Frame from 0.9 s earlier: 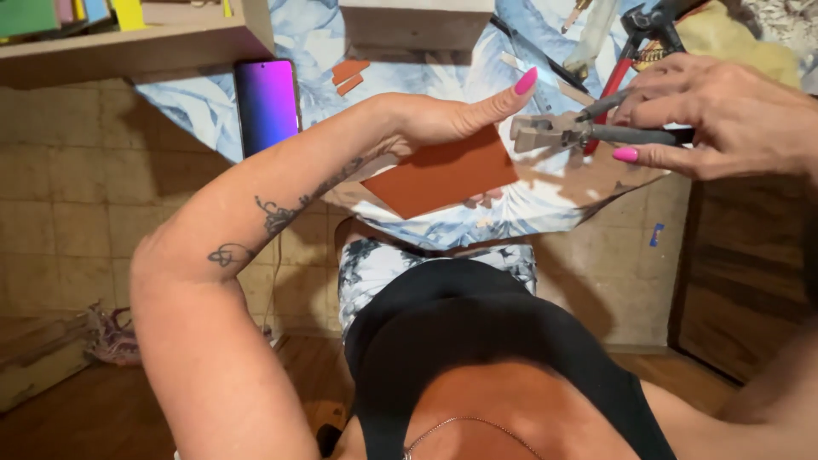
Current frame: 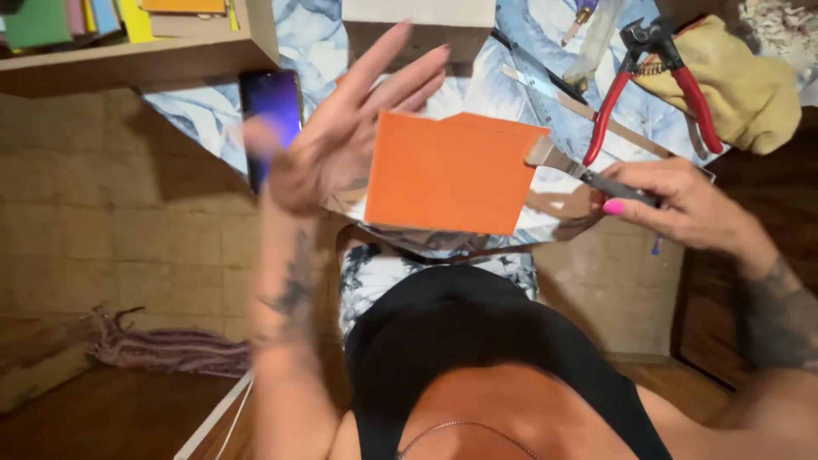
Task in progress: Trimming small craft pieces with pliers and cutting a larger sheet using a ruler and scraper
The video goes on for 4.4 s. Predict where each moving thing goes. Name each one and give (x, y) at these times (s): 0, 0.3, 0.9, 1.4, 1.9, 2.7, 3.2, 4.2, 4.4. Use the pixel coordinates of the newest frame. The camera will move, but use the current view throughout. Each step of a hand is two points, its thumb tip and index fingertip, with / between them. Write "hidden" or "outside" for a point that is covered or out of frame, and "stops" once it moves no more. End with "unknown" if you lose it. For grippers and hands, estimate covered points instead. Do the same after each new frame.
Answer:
orange rectangular sheet: (451, 174) (408, 158) (398, 162) (390, 164) (385, 165) stops
gray-handled flat-jaw pliers: (588, 176) (537, 176) (519, 170) (512, 170) (507, 170) (508, 168) (505, 168) (500, 176) (499, 187)
left hand: (406, 90)/(463, 62) (357, 213)/(388, 78) (348, 167)/(385, 112) (346, 170)/(379, 110) (344, 170)/(374, 110) (353, 161)/(387, 112) (361, 170)/(376, 112) (342, 167)/(380, 113) (339, 163)/(389, 116)
right hand: (605, 204)/(592, 204) (555, 207)/(548, 209) (536, 198)/(530, 195) (529, 198)/(527, 196) (523, 198)/(520, 197) (524, 198)/(526, 162) (526, 209)/(528, 190) (513, 204)/(519, 165) (516, 220)/(514, 216)

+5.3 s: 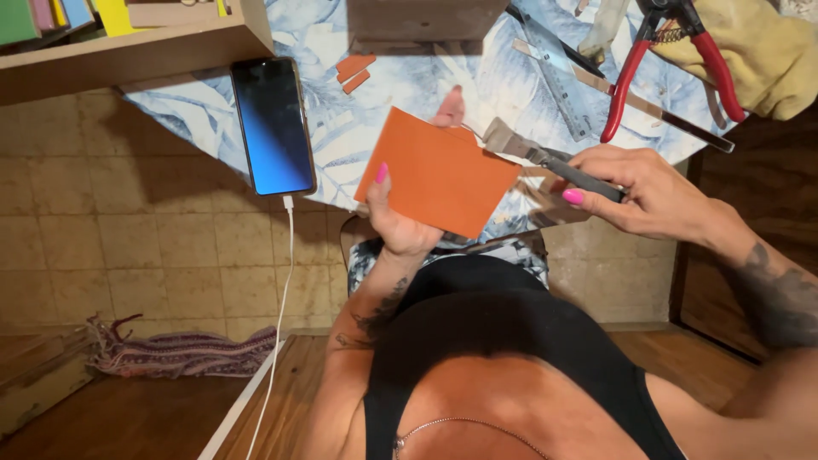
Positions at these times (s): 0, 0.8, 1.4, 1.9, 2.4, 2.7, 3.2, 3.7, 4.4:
gray-handled flat-jaw pliers: (547, 158) (538, 174) (538, 176) (538, 178) (537, 177) (541, 187) (535, 187) (535, 186) (541, 199)
left hand: (383, 169)/(438, 122) (399, 168)/(470, 129) (406, 167)/(474, 128) (406, 166)/(473, 131) (407, 163)/(473, 129) (412, 168)/(473, 141) (410, 166)/(468, 141) (381, 143)/(453, 103) (373, 147)/(452, 110)
right hand: (568, 199)/(549, 188) (563, 206)/(560, 207) (561, 208)/(565, 207) (559, 209)/(561, 206) (556, 208)/(563, 207) (563, 213)/(559, 177) (556, 212)/(542, 204) (553, 220)/(554, 195) (586, 215)/(551, 219)

